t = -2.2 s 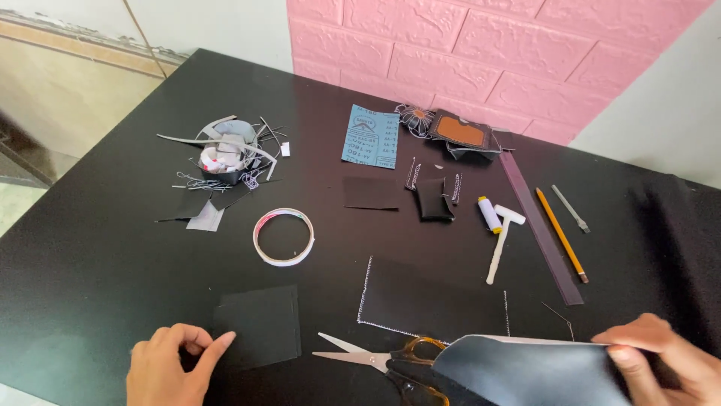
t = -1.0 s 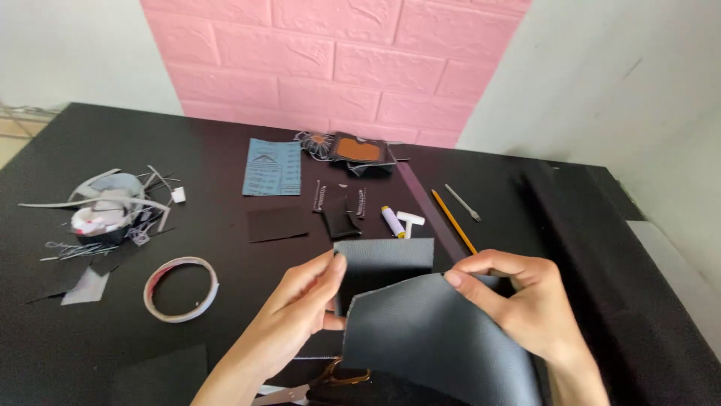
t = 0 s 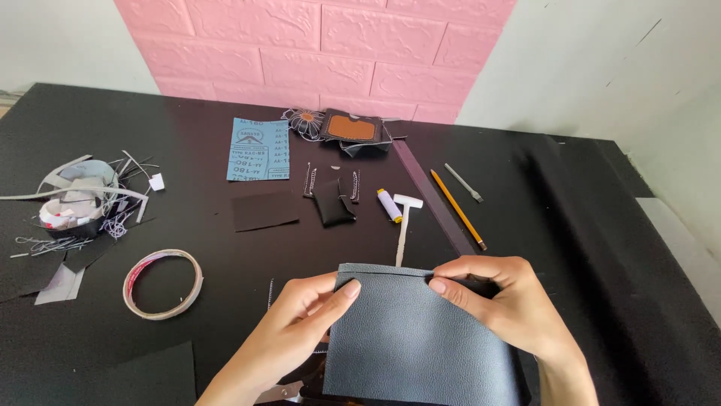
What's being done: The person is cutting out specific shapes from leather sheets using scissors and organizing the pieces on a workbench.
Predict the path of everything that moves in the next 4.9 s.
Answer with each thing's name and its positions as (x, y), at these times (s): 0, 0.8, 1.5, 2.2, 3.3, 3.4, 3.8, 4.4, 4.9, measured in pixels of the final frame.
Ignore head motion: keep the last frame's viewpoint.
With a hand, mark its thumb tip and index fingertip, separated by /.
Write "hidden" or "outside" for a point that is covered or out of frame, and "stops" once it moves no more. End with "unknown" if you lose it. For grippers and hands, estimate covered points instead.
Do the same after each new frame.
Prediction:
large black leather sheet with grey backing: (419, 341) (418, 342) (422, 344) (420, 343) (405, 350) (405, 351) (407, 355) stops
small leather rectangle with grey backing: (385, 271) (384, 269) (385, 272) (385, 274) (371, 278) (376, 280) stops
left hand: (356, 286)/(353, 318) (356, 285)/(346, 318) (359, 296)/(375, 310) (359, 299)/(325, 321) (338, 296)/(321, 323) (345, 297)/(353, 322) (352, 301)/(358, 327) (355, 302)/(336, 329) (356, 302)/(330, 320)
right hand: (433, 289)/(429, 286) (433, 291)/(428, 285) (431, 292)/(427, 288) (431, 290)/(427, 289) (455, 280)/(449, 258) (423, 299)/(419, 275) (416, 302)/(418, 300) stops

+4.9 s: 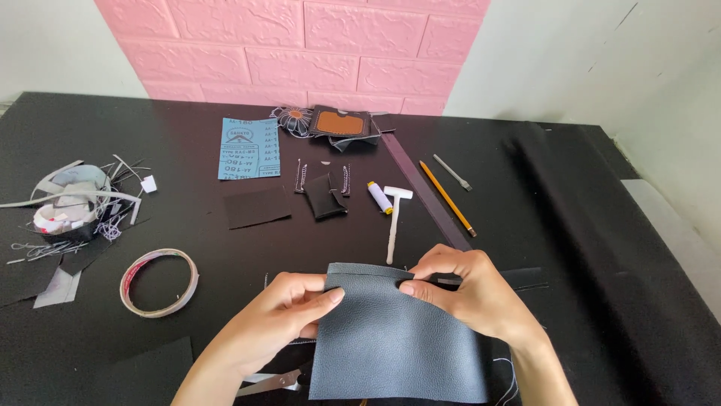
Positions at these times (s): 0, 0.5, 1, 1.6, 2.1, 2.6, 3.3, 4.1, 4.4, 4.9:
large black leather sheet with grey backing: (398, 341) (408, 324) (400, 329) (419, 368) (458, 328) (463, 203) (323, 300) (324, 282) (323, 283) (330, 277)
small leather rectangle with grey backing: (370, 270) (387, 256) (374, 263) (386, 308) (362, 275) (315, 210) (284, 284) (268, 323) (268, 322) (278, 313)
orange-handled scissors: (291, 380) (291, 380) (291, 380) (291, 380) (291, 380) (291, 380) (291, 380) (291, 380) (333, 388) (383, 369)
left hand: (346, 291)/(320, 309) (336, 278)/(365, 296) (347, 280)/(324, 303) (381, 328)/(340, 309) (414, 287)/(433, 288) (346, 250)/(363, 166) (290, 359)/(293, 338) (288, 338)/(295, 320) (287, 335)/(290, 317) (294, 328)/(273, 313)
right hand: (405, 289)/(406, 290) (421, 276)/(426, 278) (409, 284)/(413, 283) (402, 317)/(405, 312) outside/(625, 324) (588, 157)/(632, 37) (462, 280)/(457, 268) (397, 404)/(383, 381) (376, 401)/(367, 370) unknown

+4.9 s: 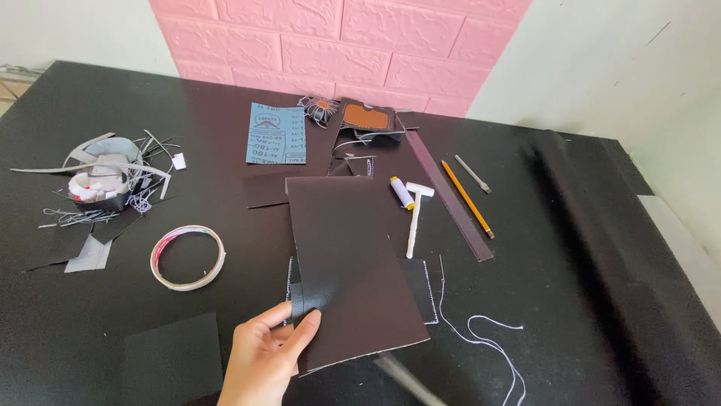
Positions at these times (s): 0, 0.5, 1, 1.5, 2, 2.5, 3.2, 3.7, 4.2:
large black leather sheet with grey backing: (349, 268) (348, 271) (331, 253) (368, 271) (378, 162) (315, 152) (290, 246) (289, 259) (304, 244)
small leather rectangle with grey backing: (297, 300) (302, 302) (311, 276) (324, 241) (341, 192) (290, 233) (277, 312) (286, 322) (298, 302)
orange-handled scissors: (400, 360) (461, 342) (342, 335) (415, 212) (717, 155) (526, 293) (434, 326) (434, 307) (431, 293)
left hand: (314, 315)/(290, 300) (323, 315)/(294, 303) (322, 315)/(286, 333) (344, 308)/(354, 233) (339, 171)/(275, 192) (278, 228)/(296, 242) (278, 315)/(289, 295) (274, 301)/(296, 292) (289, 279)/(274, 283)

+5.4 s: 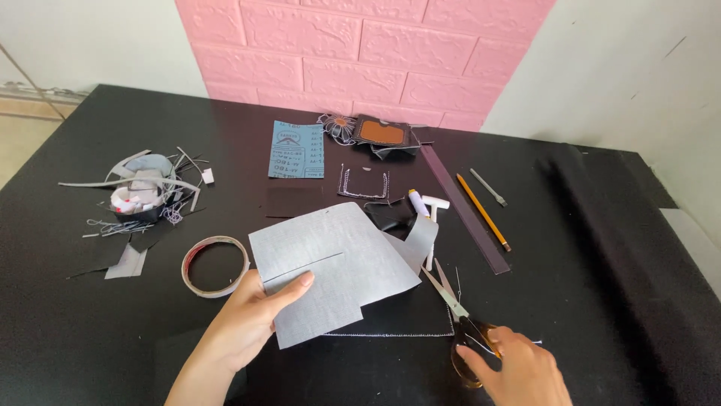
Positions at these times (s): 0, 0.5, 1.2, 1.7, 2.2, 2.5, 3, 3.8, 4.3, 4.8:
small leather rectangle with grey backing: (313, 300) (327, 306) (320, 308) (319, 307) (324, 305) (324, 307) (326, 315) (324, 316) (326, 310) (330, 312)
left hand: (311, 279)/(319, 269) (324, 279)/(328, 273) (315, 281)/(296, 290) (315, 283)/(296, 288) (322, 284)/(321, 275) (321, 285)/(303, 297) (321, 293)/(333, 285) (320, 298)/(331, 281) (318, 291)/(329, 288) (330, 307)/(336, 280)

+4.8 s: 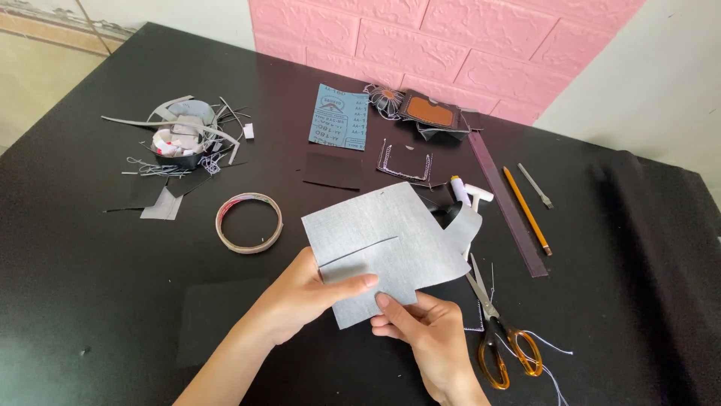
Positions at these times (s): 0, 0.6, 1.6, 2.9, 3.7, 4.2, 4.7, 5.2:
large black leather sheet with grey backing: (389, 228) (393, 225) (390, 224) (384, 223) (390, 222) (393, 209) stops
small leather rectangle with grey backing: (368, 282) (375, 279) (368, 278) (357, 277) (372, 278) (392, 265) (386, 266) (380, 264)
orange-handled scissors: (492, 316) (492, 316) (492, 316) (497, 320) (512, 340) stops
left hand: (374, 275)/(380, 250) (372, 268)/(373, 274) (368, 267)/(343, 282) (359, 266)/(329, 279) (371, 265)/(380, 260) (376, 273)/(386, 258) (372, 267)/(387, 257) (367, 261)/(385, 255)
right hand: (379, 300)/(406, 329) (388, 295)/(428, 319) (392, 292)/(395, 304) (497, 348)/(509, 330) (439, 317)/(421, 300) (428, 273)/(424, 272) (423, 280)/(420, 278) (416, 277)/(411, 274)

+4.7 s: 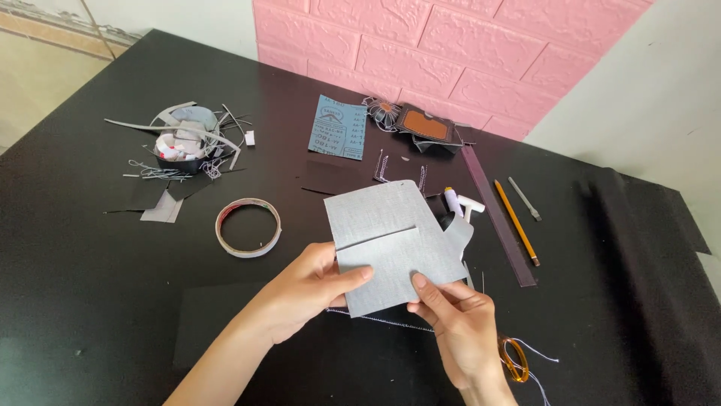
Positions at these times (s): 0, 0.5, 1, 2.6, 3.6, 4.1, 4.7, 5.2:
large black leather sheet with grey backing: (397, 219) (394, 216) (389, 218) (360, 236) (360, 236) (364, 237) (364, 235) (356, 237)
small leather rectangle with grey backing: (384, 271) (379, 268) (372, 268) (323, 282) (321, 280) (327, 284) (333, 286) (325, 290)
orange-handled scissors: (509, 352) (509, 352) (509, 352) (505, 357) (510, 349) (546, 343) (468, 300) (427, 287)
left hand: (372, 271)/(385, 262) (367, 264)/(384, 259) (377, 257)/(389, 249) (326, 271)/(325, 239) (325, 269)/(328, 242) (332, 272)/(336, 245) (338, 274)/(339, 249) (331, 280)/(337, 259)
right hand: (419, 285)/(416, 283) (412, 282)/(407, 279) (404, 283)/(401, 279) outside/(528, 365) (523, 405)/(535, 381) (533, 390)/(516, 388) (419, 332)/(427, 315) (368, 312)/(389, 309)

